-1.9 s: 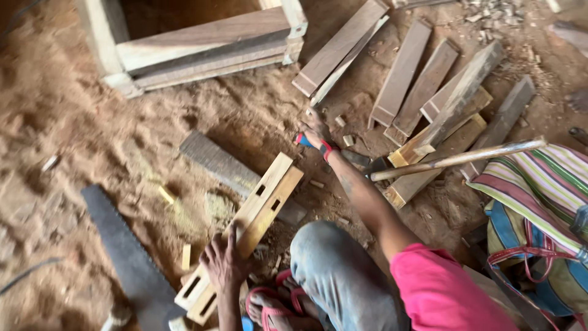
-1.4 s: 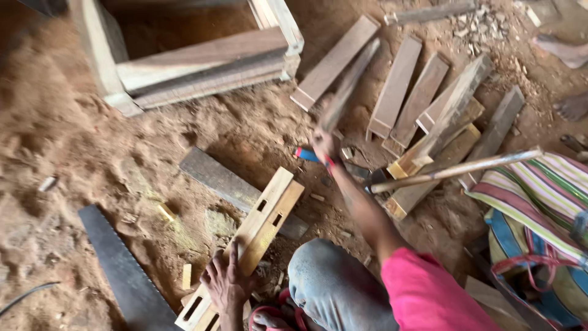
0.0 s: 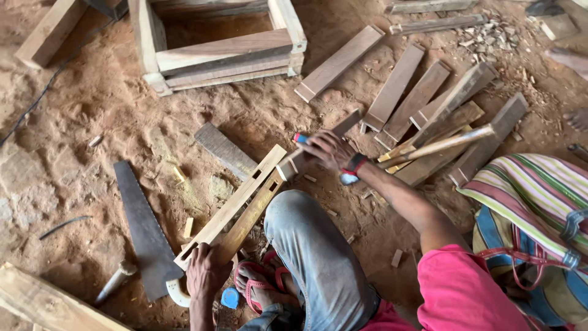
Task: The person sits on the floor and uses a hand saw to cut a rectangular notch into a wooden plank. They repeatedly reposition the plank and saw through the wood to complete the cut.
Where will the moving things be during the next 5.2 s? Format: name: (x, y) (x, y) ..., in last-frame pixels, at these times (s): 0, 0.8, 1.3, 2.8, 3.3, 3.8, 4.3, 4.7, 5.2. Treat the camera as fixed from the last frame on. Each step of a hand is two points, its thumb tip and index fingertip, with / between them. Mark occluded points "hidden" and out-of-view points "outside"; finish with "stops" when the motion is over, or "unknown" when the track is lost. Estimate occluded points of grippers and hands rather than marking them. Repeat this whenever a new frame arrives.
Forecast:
dark wooden plank with tenon ends: (320, 144) (256, 148) (259, 154) (219, 170) (235, 161) (258, 149) stops
yellow mortised wooden beam: (246, 221) (184, 177) (188, 181) (183, 192) stops
small white container with blue lid: (230, 297) hidden hidden (221, 218) (211, 233) (200, 246) (181, 306) stops
left hand: (228, 265)/(219, 248) (229, 210)/(203, 216) (234, 215)/(198, 215) (217, 200)/(212, 193) (209, 210)/(210, 214) (215, 235)/(201, 234) outside outside outside
right hand: (312, 154)/(293, 143) (230, 163)/(204, 146) (224, 188)/(215, 166) (228, 186)/(213, 161) (225, 185)/(210, 156) (231, 180)/(207, 150) (234, 179)/(212, 150) (240, 176)/(220, 151) (235, 166)/(217, 138)

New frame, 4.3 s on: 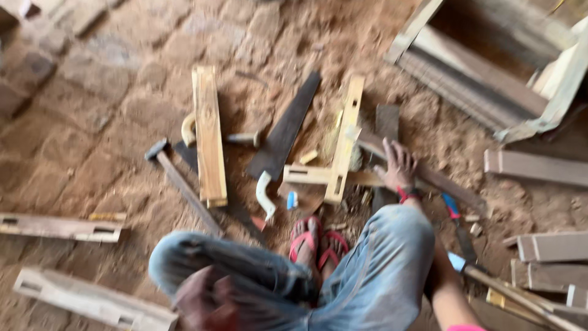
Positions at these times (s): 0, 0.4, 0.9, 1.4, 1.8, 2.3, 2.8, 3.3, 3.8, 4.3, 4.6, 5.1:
dark wooden plank with tenon ends: (418, 171) (413, 168) (412, 169) (416, 164) (416, 164) (416, 164) (416, 164) (411, 157) (398, 134) (402, 131) stops
hand saw with white handle: (283, 138) (283, 138) (283, 138) (283, 138) (283, 140) (282, 141) (277, 138) (292, 135) (318, 154) (321, 156) (333, 138) (332, 138)
blue tape measure: (194, 240) (194, 240) (193, 239) (319, 100) (510, 90) hidden hidden hidden hidden hidden hidden hidden
left hand: (227, 280)/(209, 275) (207, 304)/(231, 293) (202, 237)/(191, 222) (310, 120)/(303, 79) (278, 187)/(264, 171) (274, 204)/(252, 191) (262, 190)/(250, 186) (280, 198)/(272, 180) (311, 203)/(304, 181) (316, 199)/(310, 174) (323, 197)/(318, 172) (322, 194)/(318, 165)
right hand: (372, 166)/(384, 132) (375, 168)/(386, 138) (382, 159)/(396, 127) (348, 105)/(337, 74) (514, 83)/(507, 78) unknown

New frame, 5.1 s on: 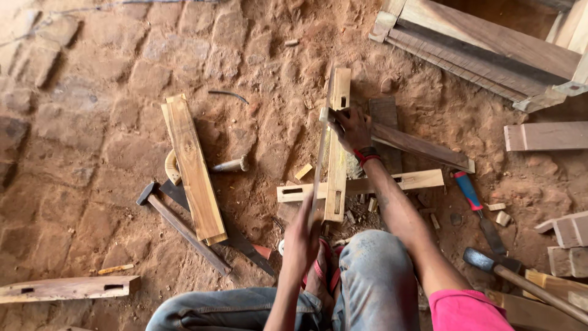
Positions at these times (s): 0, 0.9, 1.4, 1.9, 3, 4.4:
hand saw with white handle: (322, 147) (321, 144) (317, 183) (321, 149) (327, 115) (331, 102)
left hand: (320, 217)/(309, 188) (320, 201)/(309, 174) (313, 267)/(302, 238) (319, 216)/(309, 186) (321, 187)/(314, 159) (323, 167)/(318, 140)

